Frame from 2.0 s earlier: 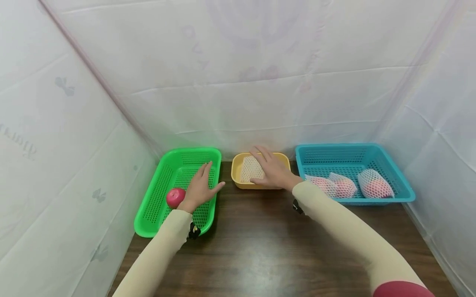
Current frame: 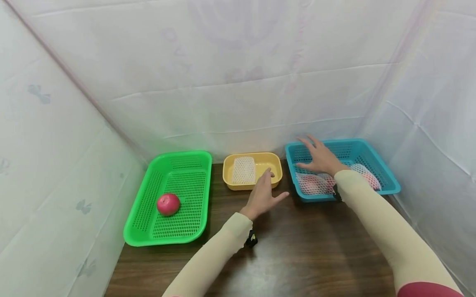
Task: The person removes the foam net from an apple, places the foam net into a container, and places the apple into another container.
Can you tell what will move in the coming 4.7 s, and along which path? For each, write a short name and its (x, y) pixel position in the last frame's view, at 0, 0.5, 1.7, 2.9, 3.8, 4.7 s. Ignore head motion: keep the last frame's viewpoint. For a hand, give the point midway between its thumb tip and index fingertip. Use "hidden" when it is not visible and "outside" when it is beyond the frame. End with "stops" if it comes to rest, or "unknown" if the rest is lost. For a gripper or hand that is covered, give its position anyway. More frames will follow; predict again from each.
red apple: (370, 181) (370, 181) (370, 181) (370, 181) (355, 178) (355, 178)
white foam net: (367, 177) (367, 177) (367, 177) (367, 177) (351, 176) (351, 176)
left hand: (275, 181) (285, 182) (295, 185) stops
right hand: (293, 152) (300, 152) (327, 157) (354, 169) (351, 184) (352, 181)

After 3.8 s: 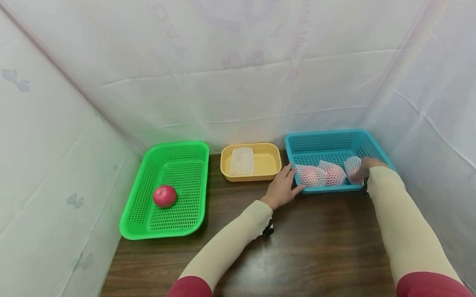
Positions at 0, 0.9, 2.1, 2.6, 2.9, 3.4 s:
red apple: (358, 172) (357, 171) (361, 163) (360, 157) (355, 153) hidden
white foam net: (354, 169) (354, 169) (357, 161) (356, 156) (350, 151) hidden
right hand: (351, 177) (353, 174) (359, 166) (357, 157) (350, 154) unknown

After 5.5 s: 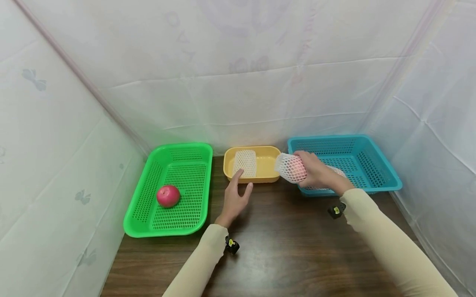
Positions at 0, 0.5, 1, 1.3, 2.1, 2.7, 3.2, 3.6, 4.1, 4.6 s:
red apple: (297, 169) (285, 176) (273, 182) (270, 186) (261, 195) stops
white foam net: (291, 167) (279, 175) (268, 182) (264, 185) (256, 194) stops
left hand: (241, 177) (238, 180) (236, 182) (235, 184) (233, 188) stops
right hand: (290, 169) (278, 176) (268, 183) (263, 186) (255, 195) (253, 198) stops

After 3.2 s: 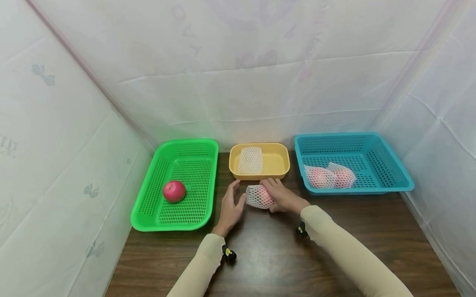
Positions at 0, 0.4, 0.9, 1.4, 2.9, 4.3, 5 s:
red apple: (264, 196) (264, 196) (264, 195) (264, 194) (268, 188) stops
white foam net: (260, 196) (259, 196) (260, 195) (260, 194) (263, 188) (271, 190) (272, 190)
left hand: (236, 187) (236, 188) (238, 188) (238, 188) (240, 184) (259, 190) (259, 190)
right hand: (259, 197) (259, 197) (258, 197) (257, 196) (265, 193) (275, 194) (275, 194)

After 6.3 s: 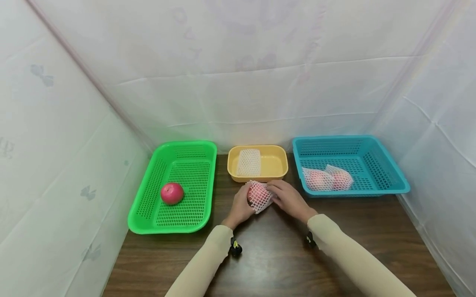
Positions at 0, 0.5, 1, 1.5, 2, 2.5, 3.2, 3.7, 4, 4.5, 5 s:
red apple: (257, 196) (252, 197) (247, 199) stops
white foam net: (260, 196) (258, 197) (258, 195) (264, 186) (264, 168) (266, 156) (270, 156) (267, 157) (269, 159) stops
right hand: (262, 194) (263, 193) (266, 190) (268, 175) (268, 166) (268, 161) (267, 160) (265, 162) (265, 166) (268, 168) (259, 169)

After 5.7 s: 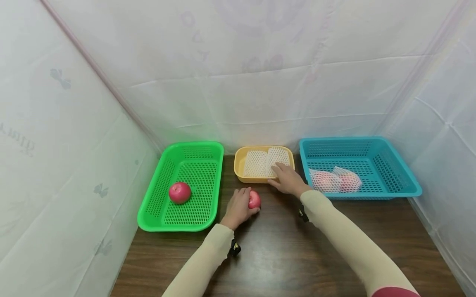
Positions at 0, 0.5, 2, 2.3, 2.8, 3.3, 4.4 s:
red apple: (252, 200) (252, 200) (232, 182) (224, 176) (211, 172) (203, 171) (196, 174)
left hand: (249, 199) (248, 203) (229, 182) (220, 176) (206, 171) (198, 171) (192, 174)
right hand: (264, 174) (262, 180) (239, 191) (233, 191) (224, 190) (217, 191) (208, 193)

